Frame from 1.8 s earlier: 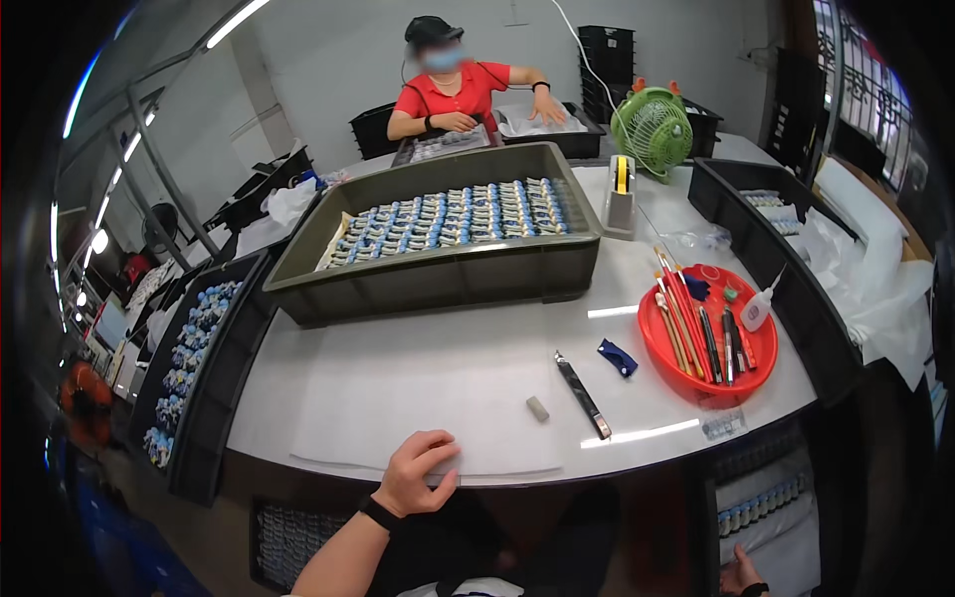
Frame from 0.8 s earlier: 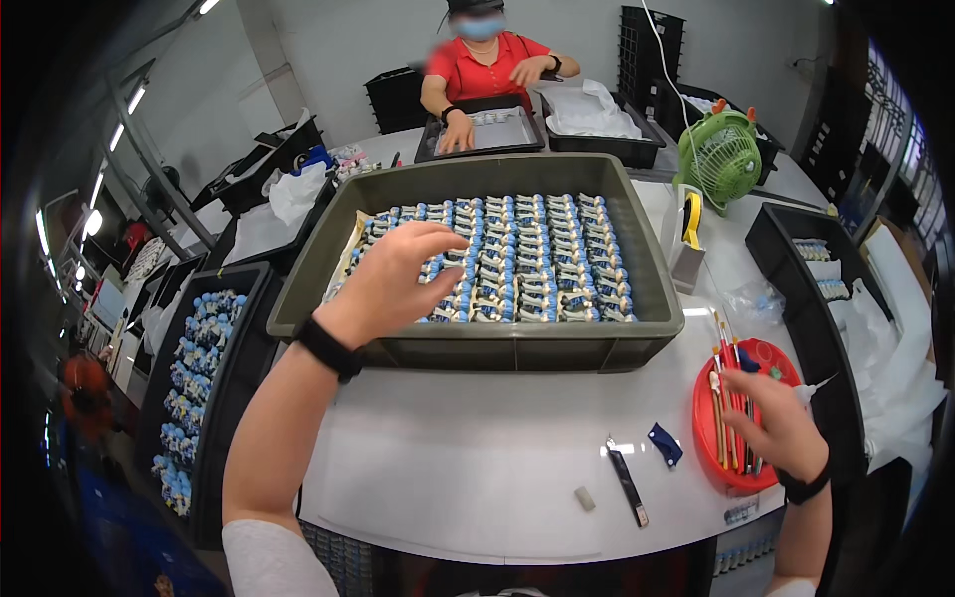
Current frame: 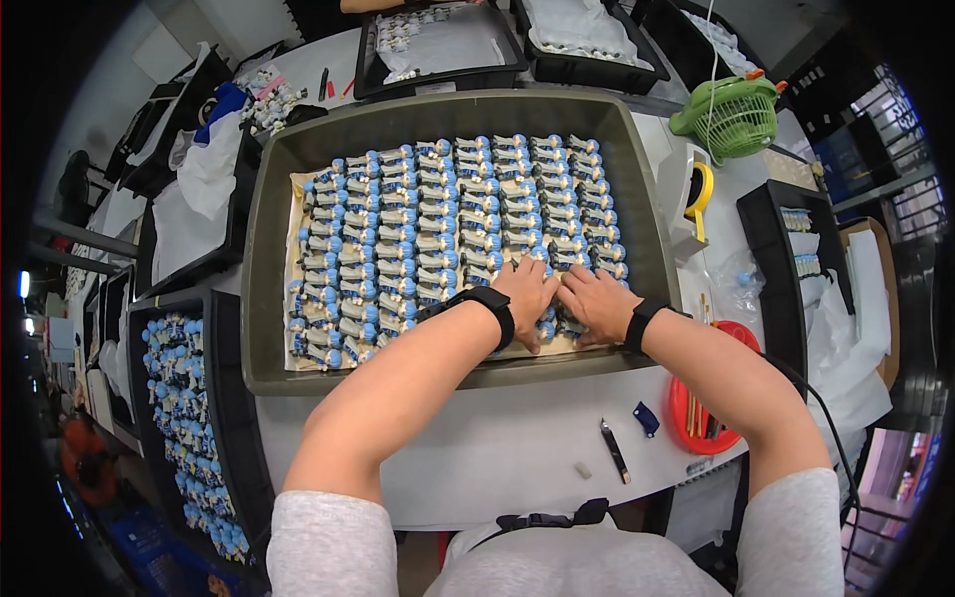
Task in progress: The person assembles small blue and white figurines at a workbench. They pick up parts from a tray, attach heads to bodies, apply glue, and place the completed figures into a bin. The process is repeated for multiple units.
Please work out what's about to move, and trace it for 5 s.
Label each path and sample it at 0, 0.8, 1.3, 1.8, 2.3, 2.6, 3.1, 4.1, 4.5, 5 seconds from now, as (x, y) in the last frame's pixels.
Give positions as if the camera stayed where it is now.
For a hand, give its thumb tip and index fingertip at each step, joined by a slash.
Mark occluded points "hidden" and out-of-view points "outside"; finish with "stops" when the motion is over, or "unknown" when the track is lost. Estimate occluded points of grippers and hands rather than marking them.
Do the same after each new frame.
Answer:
bunch of blue-haired figurines: (571, 306) (600, 340) (544, 418) (537, 425) (537, 425) (537, 425) (537, 425) hidden hidden hidden
bunch of blue-haired figurines: (534, 306) (536, 315) (561, 300) (474, 451) (486, 443) (494, 437) stops
bunch of blue-haired figurines: (616, 312) (616, 312) (616, 312) (612, 311) (613, 307) (613, 309) (612, 302) (522, 432) (536, 429) (536, 429)
bunch of blue-haired figurines: (484, 324) (484, 324) (484, 324) (484, 324) (484, 324) (484, 324) (488, 318) (436, 472) (454, 454) (441, 466)
left hand: (532, 350)/(543, 286) (524, 344)/(546, 296) (538, 334)/(580, 281) (470, 474)/(491, 442) (505, 456)/(513, 400) (470, 346)/(493, 300) (476, 356)/(504, 305) (433, 484)/(455, 453) (452, 465)/(468, 434) (401, 505)/(405, 480)
right hand: (582, 342)/(560, 289) (596, 372)/(586, 341) (540, 442)/(530, 432) (623, 333)/(595, 301) (621, 339)/(591, 302) (616, 334)/(592, 309) (612, 332)/(605, 294) (517, 461)/(495, 432) (564, 439)/(553, 415) (529, 495)/(524, 485)

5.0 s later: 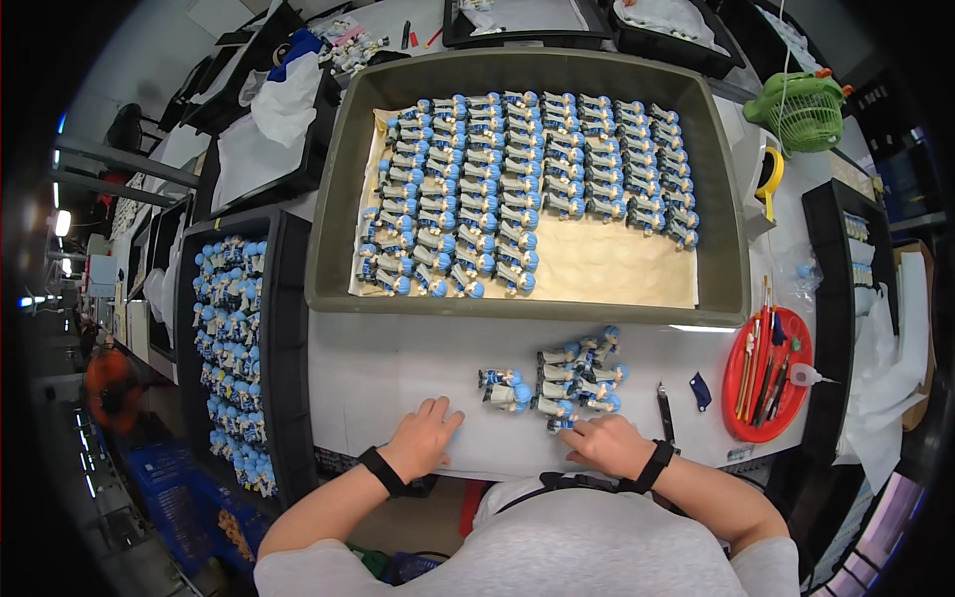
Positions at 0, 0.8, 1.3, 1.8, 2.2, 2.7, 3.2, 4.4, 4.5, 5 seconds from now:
bunch of blue-haired figurines: (516, 261) (516, 261) (514, 255) (515, 254) (514, 243) (568, 419) (560, 395) stops
left hand: (445, 447)/(454, 420) (531, 338)/(549, 303) (501, 298)/(535, 246) (500, 282)/(534, 246) (500, 276)/(527, 236) (551, 435)/(592, 407) (555, 412)/(578, 394) (456, 297)/(495, 252) (457, 294)/(496, 251) (462, 300)/(496, 261)
right hand: (578, 451)/(574, 440) (622, 416)/(623, 409) (659, 420)/(661, 414) (653, 414)/(654, 408) (651, 420)/(651, 414) (702, 368)/(706, 353) (677, 246)/(666, 193) (675, 244)/(663, 204) (671, 242)/(662, 204) (670, 234)/(653, 200)

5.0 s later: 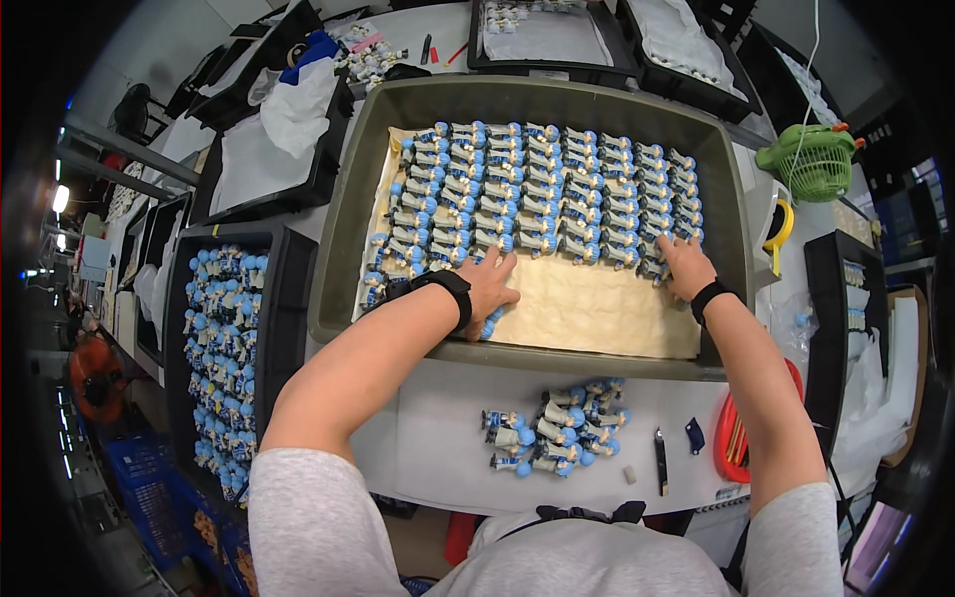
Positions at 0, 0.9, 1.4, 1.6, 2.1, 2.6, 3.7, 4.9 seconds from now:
bunch of blue-haired figurines: (483, 306) (457, 435) (451, 433) (451, 433) (451, 433) (451, 433) hidden hidden
bunch of blue-haired figurines: (682, 260) (684, 262) (503, 452) (490, 441) (485, 435) (497, 441) hidden hidden
bunch of blue-haired figurines: (442, 297) (442, 297) (442, 297) (442, 297) (448, 295) (448, 294) (494, 433) (470, 465)
bunch of blue-haired figurines: hidden hidden (616, 248) (616, 248) (616, 248) (616, 248) (613, 228) (580, 463)
left hand: (466, 337)/(503, 299) (456, 469)/(472, 437) (399, 392)/(393, 364) (407, 327)/(420, 292) (422, 330)/(469, 279) (420, 322)/(464, 286) (483, 449)/(515, 412) (534, 509)/(537, 513)
right hand: (676, 280)/(662, 245) (672, 276)/(664, 235) (539, 461)/(503, 436) (499, 454)/(475, 440) (508, 448)/(474, 418) (573, 384)/(558, 356) (619, 254)/(606, 198) (589, 471)/(552, 457)

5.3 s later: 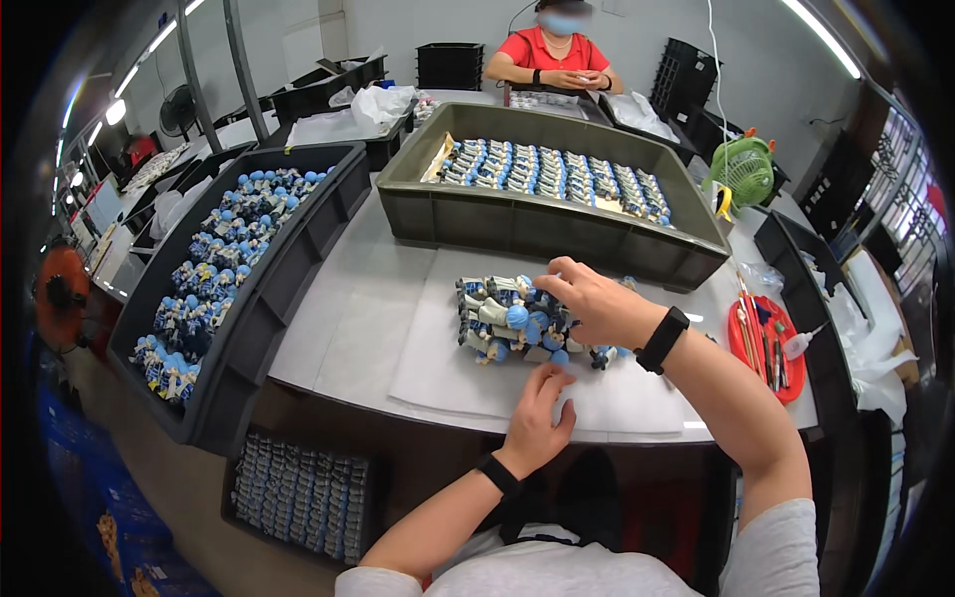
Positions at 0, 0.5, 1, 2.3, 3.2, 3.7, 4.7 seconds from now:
black craft knife: (690, 380) (690, 380) (690, 380) (690, 380) (690, 380) (690, 375) (678, 403)
blue-haired figurine: hidden (603, 347) (590, 397) (605, 413) (606, 408) (604, 392) (607, 403)
left hand: (568, 404)/(570, 380) (576, 406)/(576, 380) (578, 378)/(585, 370) (590, 398)/(601, 395) (599, 396)/(606, 385) (594, 387)/(608, 387) (592, 394)/(609, 395)
right hand: (581, 325)/(543, 287) (611, 351)/(617, 337) (628, 401)/(595, 400) (602, 434)/(642, 394) (638, 424)/(650, 412) (687, 371)/(691, 344) (631, 409)/(647, 400)

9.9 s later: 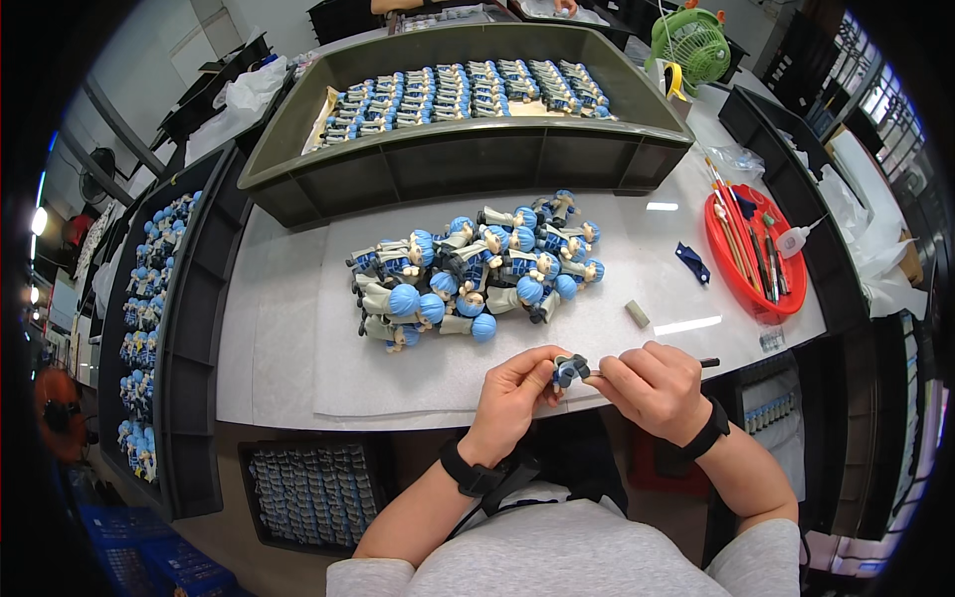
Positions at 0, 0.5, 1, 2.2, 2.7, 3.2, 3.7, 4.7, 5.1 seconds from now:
black craft knife: (652, 367) (652, 368) (650, 386) (628, 376) (623, 382) stops
left hand: (549, 363)/(569, 354) (549, 364)/(569, 353) (544, 358)/(565, 349) (537, 358)/(548, 348) (537, 367)/(543, 353) (540, 371)/(542, 355) unknown
right hand: (594, 377)/(611, 369) (595, 377)/(611, 369) (583, 410)/(607, 394) (595, 366)/(603, 355) (578, 381)/(595, 362) (579, 381)/(593, 355) (580, 381)/(593, 360) stops

